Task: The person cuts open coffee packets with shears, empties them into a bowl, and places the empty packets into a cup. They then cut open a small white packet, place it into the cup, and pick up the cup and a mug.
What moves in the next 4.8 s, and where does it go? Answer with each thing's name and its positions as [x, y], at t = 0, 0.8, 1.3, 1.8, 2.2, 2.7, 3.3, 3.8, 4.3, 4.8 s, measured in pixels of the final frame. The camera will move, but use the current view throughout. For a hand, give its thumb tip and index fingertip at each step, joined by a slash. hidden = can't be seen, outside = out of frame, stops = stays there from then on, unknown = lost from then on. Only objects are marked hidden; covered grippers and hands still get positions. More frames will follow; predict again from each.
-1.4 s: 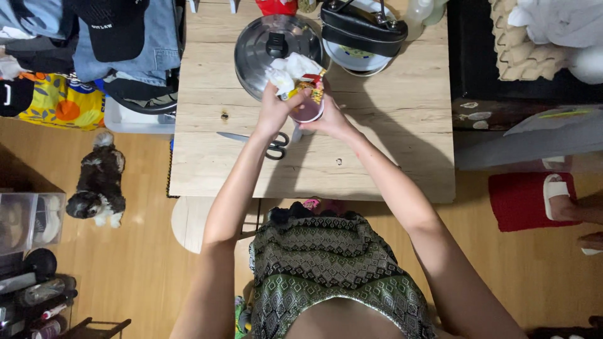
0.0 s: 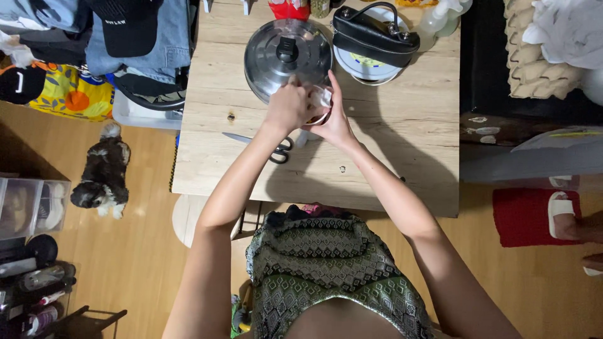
red paper cup: [318, 109] [318, 107] [323, 93] [365, 100] [342, 109] [340, 111] [341, 112] [342, 112] [360, 122] [418, 117]
bunch of empty packets and white tissue: [318, 97] [319, 93] [326, 89] [371, 95] [346, 104] [343, 107] [343, 110] [344, 110] [363, 120] [421, 114]
black-handled scissors: [263, 144] [263, 144] [263, 144] [263, 144] [254, 152] [265, 142] [270, 147] [277, 146] [292, 143] [351, 143]
white mug: [303, 136] [303, 136] [303, 136] [303, 136] [303, 136] [303, 136] [283, 114] [288, 112] [319, 120] [408, 122]
left hand: [325, 111]/[310, 88] [310, 83]/[310, 73] [281, 68]/[287, 56] [274, 162]/[281, 132] [276, 163]/[278, 137] [283, 146]/[278, 122] [294, 130]/[285, 127] [301, 127]/[292, 128] [315, 132]/[304, 130] [350, 132]/[341, 126]
right hand: [299, 129]/[331, 72] [298, 125]/[329, 70] [313, 114]/[353, 58] [354, 116]/[397, 69] [336, 125]/[367, 77] [330, 130]/[367, 83] [331, 129]/[354, 100] [334, 129]/[369, 88] [350, 137]/[391, 102] [404, 135]/[451, 98]

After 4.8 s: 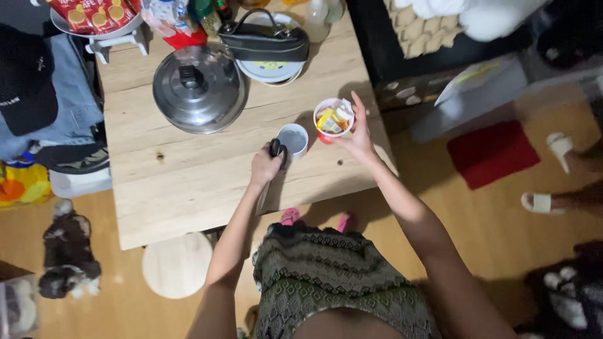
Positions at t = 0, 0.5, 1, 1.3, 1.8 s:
red paper cup: [333, 121] [383, 102] [387, 100] [394, 97] [529, 74]
bunch of empty packets and white tissue: [334, 118] [384, 100] [387, 99] [395, 96] [534, 71]
black-handled scissors: [271, 168] [332, 142] [351, 133] [354, 139] [457, 109]
white mug: [293, 140] [368, 102] [400, 87] [405, 94] [562, 73]
left hand: [285, 151]/[276, 147] [325, 126]/[314, 127] [338, 119]/[327, 122] [339, 127]/[329, 126] [437, 105]/[424, 99]
right hand: [328, 140]/[354, 95] [379, 122]/[400, 75] [384, 121]/[405, 71] [388, 117]/[413, 70] [513, 94]/[570, 48]

